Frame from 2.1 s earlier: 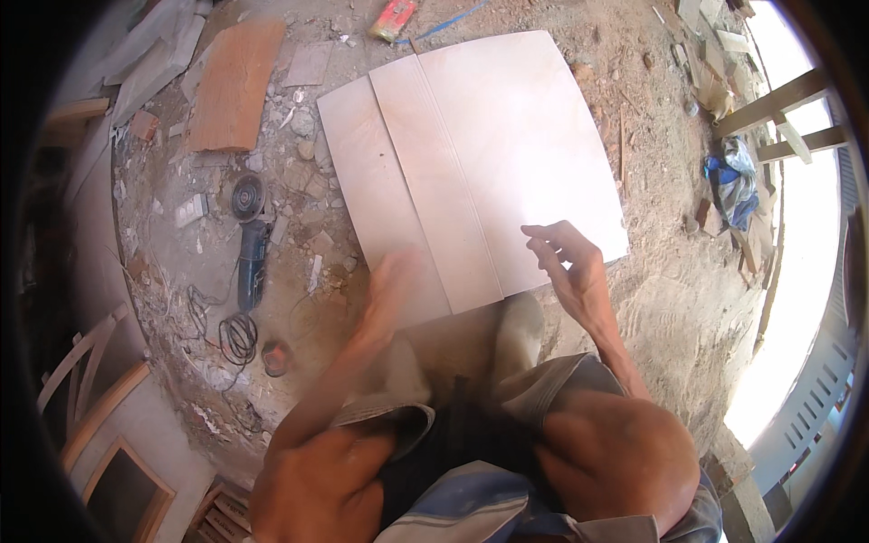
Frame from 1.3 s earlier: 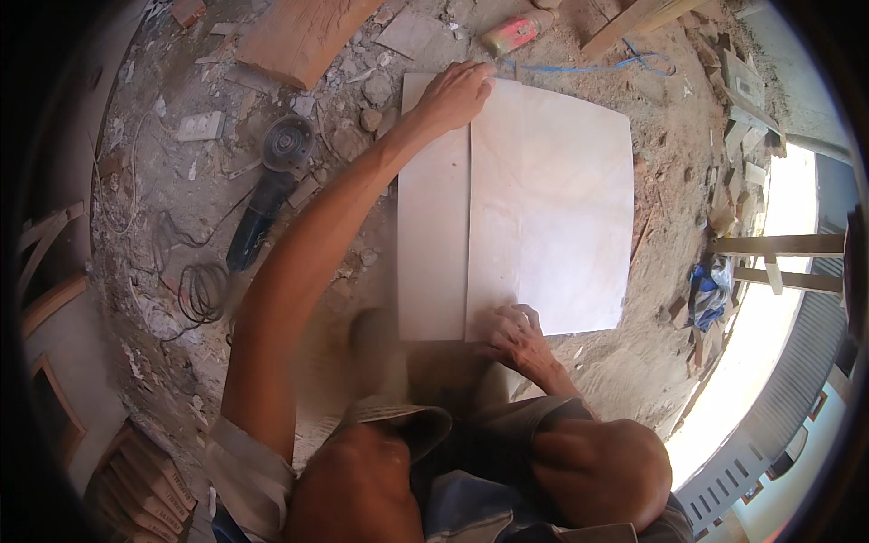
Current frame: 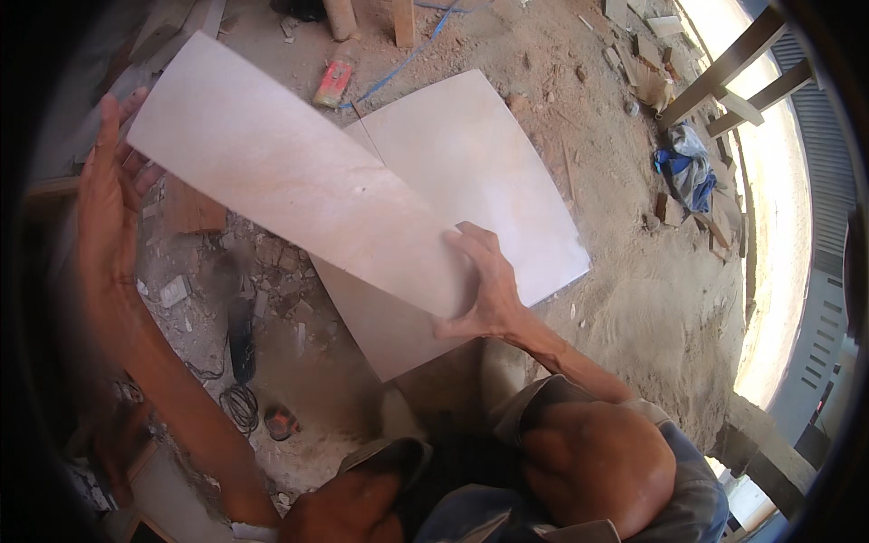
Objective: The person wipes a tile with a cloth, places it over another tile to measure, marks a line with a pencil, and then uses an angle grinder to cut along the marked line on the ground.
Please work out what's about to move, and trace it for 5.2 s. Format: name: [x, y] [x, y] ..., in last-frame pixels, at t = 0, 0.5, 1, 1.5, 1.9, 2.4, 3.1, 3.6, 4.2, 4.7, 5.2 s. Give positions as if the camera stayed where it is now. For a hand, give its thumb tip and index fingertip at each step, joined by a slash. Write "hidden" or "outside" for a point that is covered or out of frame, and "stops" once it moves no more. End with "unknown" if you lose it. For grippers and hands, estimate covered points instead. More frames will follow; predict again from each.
narrow cream tile strip: [299, 176] [612, 119] [613, 159] stops
large square cream tile: [455, 204] [455, 204] [455, 204] [455, 204] [436, 216] [266, 171] [217, 156] [225, 170] [205, 174] stops
left hand: [115, 102]/[141, 109] [302, 320]/[308, 315] [242, 443]/[251, 424] [329, 285]/[329, 287] [326, 280]/[338, 280] [156, 212]/[180, 210] [146, 154]/[149, 152] [154, 171]/[152, 163] [201, 399]/[203, 398] [221, 379]/[209, 378] [293, 410]/[265, 418]
right hand: [437, 312]/[446, 231] [605, 188]/[634, 170] [602, 181]/[620, 171] [558, 171]/[550, 183] [577, 191]/[569, 197] [451, 103]/[451, 108] [326, 115]/[323, 121] [318, 119]/[324, 125] [297, 111]/[313, 101] [265, 363]/[267, 349] [277, 408]/[275, 384]

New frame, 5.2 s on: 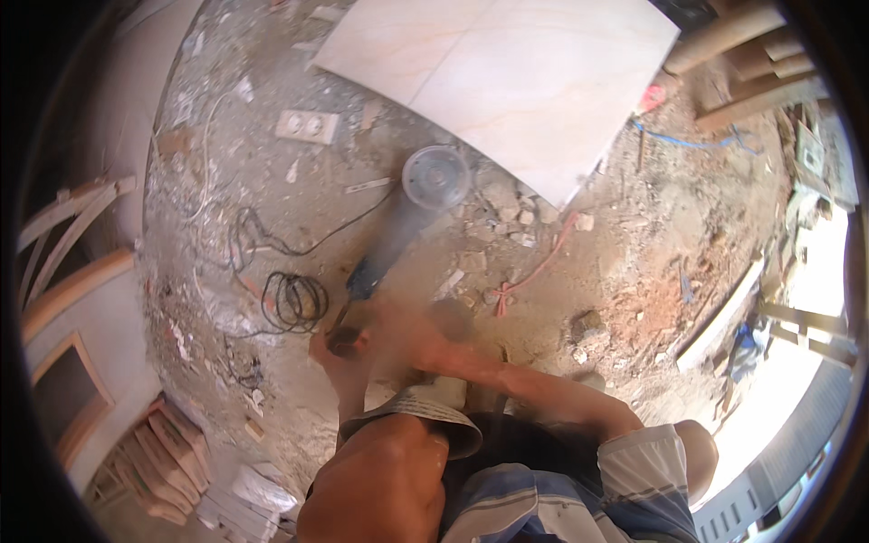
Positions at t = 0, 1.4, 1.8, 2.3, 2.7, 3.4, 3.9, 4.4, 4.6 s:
orange and black tape measure: [345, 341] hidden [647, 232] stops
white two-socket power strip: [307, 126] [307, 126] [307, 126] [307, 126] [307, 126] [307, 126] [307, 126] [291, 135] [257, 216]
left hand: [368, 340]/[323, 329] [326, 340]/[325, 340] [262, 334]/[263, 345] [325, 381]/[318, 371] [293, 367]/[306, 338] [360, 368]/[377, 365] [297, 185]/[287, 152] [302, 151]/[287, 118] [280, 203]/[264, 196]
right hand: [366, 338]/[373, 307] [534, 219]/[550, 206] [455, 320]/[456, 298] [314, 358]/[321, 309] [305, 366]/[308, 347] [294, 300]/[301, 290] [355, 295]/[341, 234] [349, 348]/[328, 308] [322, 321]/[328, 299]

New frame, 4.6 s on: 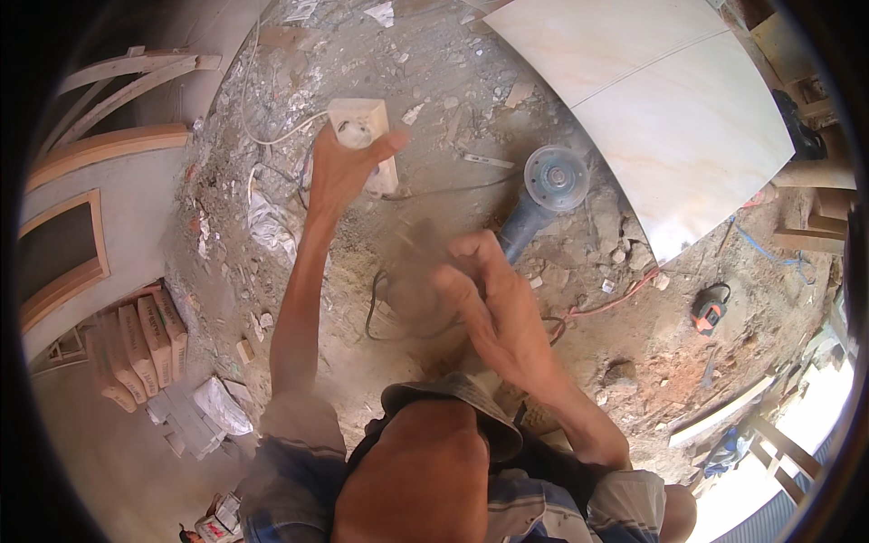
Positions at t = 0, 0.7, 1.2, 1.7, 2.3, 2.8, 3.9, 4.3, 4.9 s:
blue corded angle grinder: [532, 210] [532, 210] [532, 210] [532, 210] [534, 219] [531, 250] hidden hidden hidden
white two-socket power strip: [364, 143] [369, 256] [373, 265] [359, 271] [358, 303] [337, 367] [311, 371] [458, 398] [458, 398]
left hand: [399, 140]/[378, 125] [330, 215]/[372, 216] [347, 227]/[377, 231] [394, 286]/[363, 254] [383, 315]/[370, 290] [362, 379]/[345, 341] [258, 474]/[241, 454] outside/[278, 530] [231, 538]/[235, 525]
right hand: [431, 286]/[439, 264] [422, 276]/[428, 251] [417, 271]/[428, 258] [390, 295]/[401, 290] [468, 249]/[523, 239] [448, 312]/[489, 250] unknown

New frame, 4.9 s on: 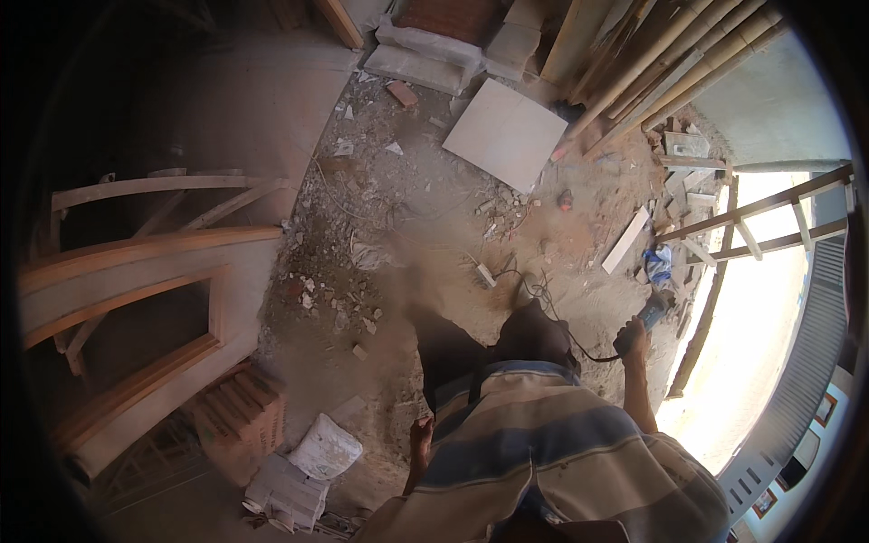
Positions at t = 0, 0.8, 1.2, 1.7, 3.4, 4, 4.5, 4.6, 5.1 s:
blue corded angle grinder: [646, 318] [532, 327] [533, 184] [479, 63] [552, 26] [483, 9] [501, 111] [508, 121] [524, 134]
left hand: [422, 412]/[418, 411] [310, 226]/[308, 222] [365, 131]/[367, 131] [379, 121]/[423, 112] [527, 35]/[540, 60] [471, 31]/[476, 39] [498, 139]/[494, 146] [505, 139]/[501, 159] [467, 212]/[465, 220]
right hand: [635, 315]/[632, 319] [522, 326]/[513, 331] [508, 213]/[512, 221] [441, 69]/[468, 89] outside [458, 237]/[466, 255] [452, 152]/[470, 169] [466, 161]/[481, 179] [514, 147]/[529, 155]

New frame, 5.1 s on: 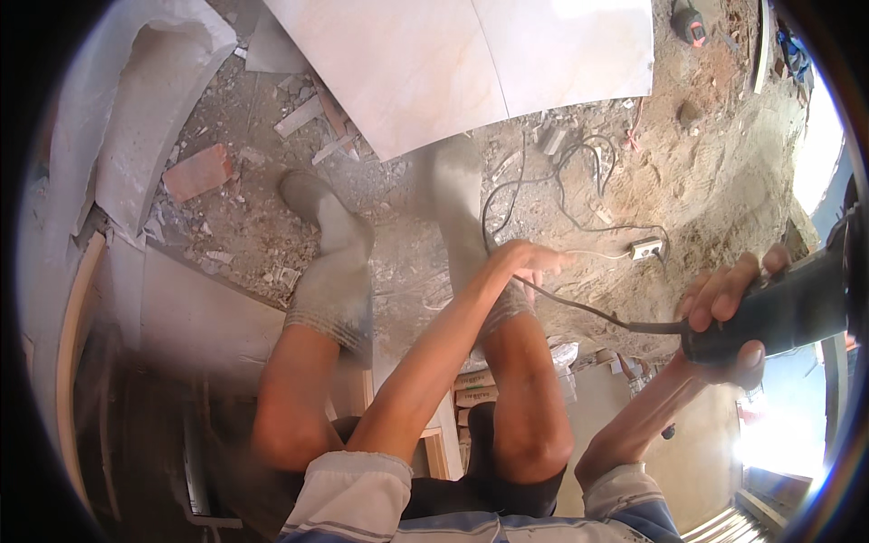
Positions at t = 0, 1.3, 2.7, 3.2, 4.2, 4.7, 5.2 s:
large square cream tile: [468, 34] [468, 34] [468, 34] [468, 34] outside outside outside
blue corded angle grinder: [794, 305] [771, 244] [626, 150] [453, 5] outside outside outside
left hand: [581, 254]/[576, 243] [594, 234]/[590, 217] [587, 72]/[636, 144] [278, 30]/[250, 34] [322, 40]/[313, 34] [311, 21]/[302, 15] [311, 20]/[301, 16]
right hand: [742, 357]/[767, 243] [702, 269]/[727, 192] [594, 238]/[559, 155] [441, 117]/[461, 38] outside outside outside

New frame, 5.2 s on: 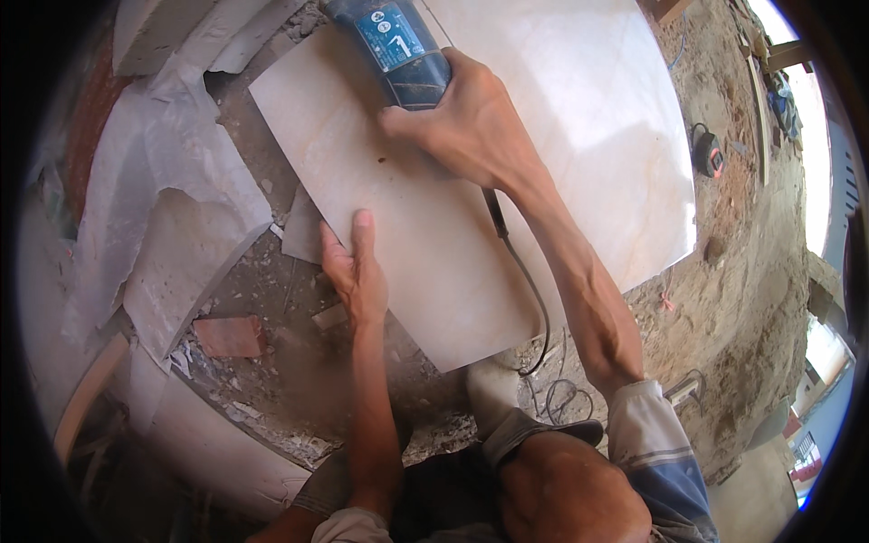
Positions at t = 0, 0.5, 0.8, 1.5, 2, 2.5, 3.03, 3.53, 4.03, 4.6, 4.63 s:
right hand: [393, 123]/[430, 92] [384, 114]/[425, 90] [381, 110]/[425, 89] [377, 108]/[423, 88] [377, 106]/[419, 104] [377, 104]/[420, 104] [378, 104]/[421, 103] [379, 104]/[422, 110] [383, 114]/[424, 122] [394, 126]/[436, 136] [394, 127]/[437, 136]

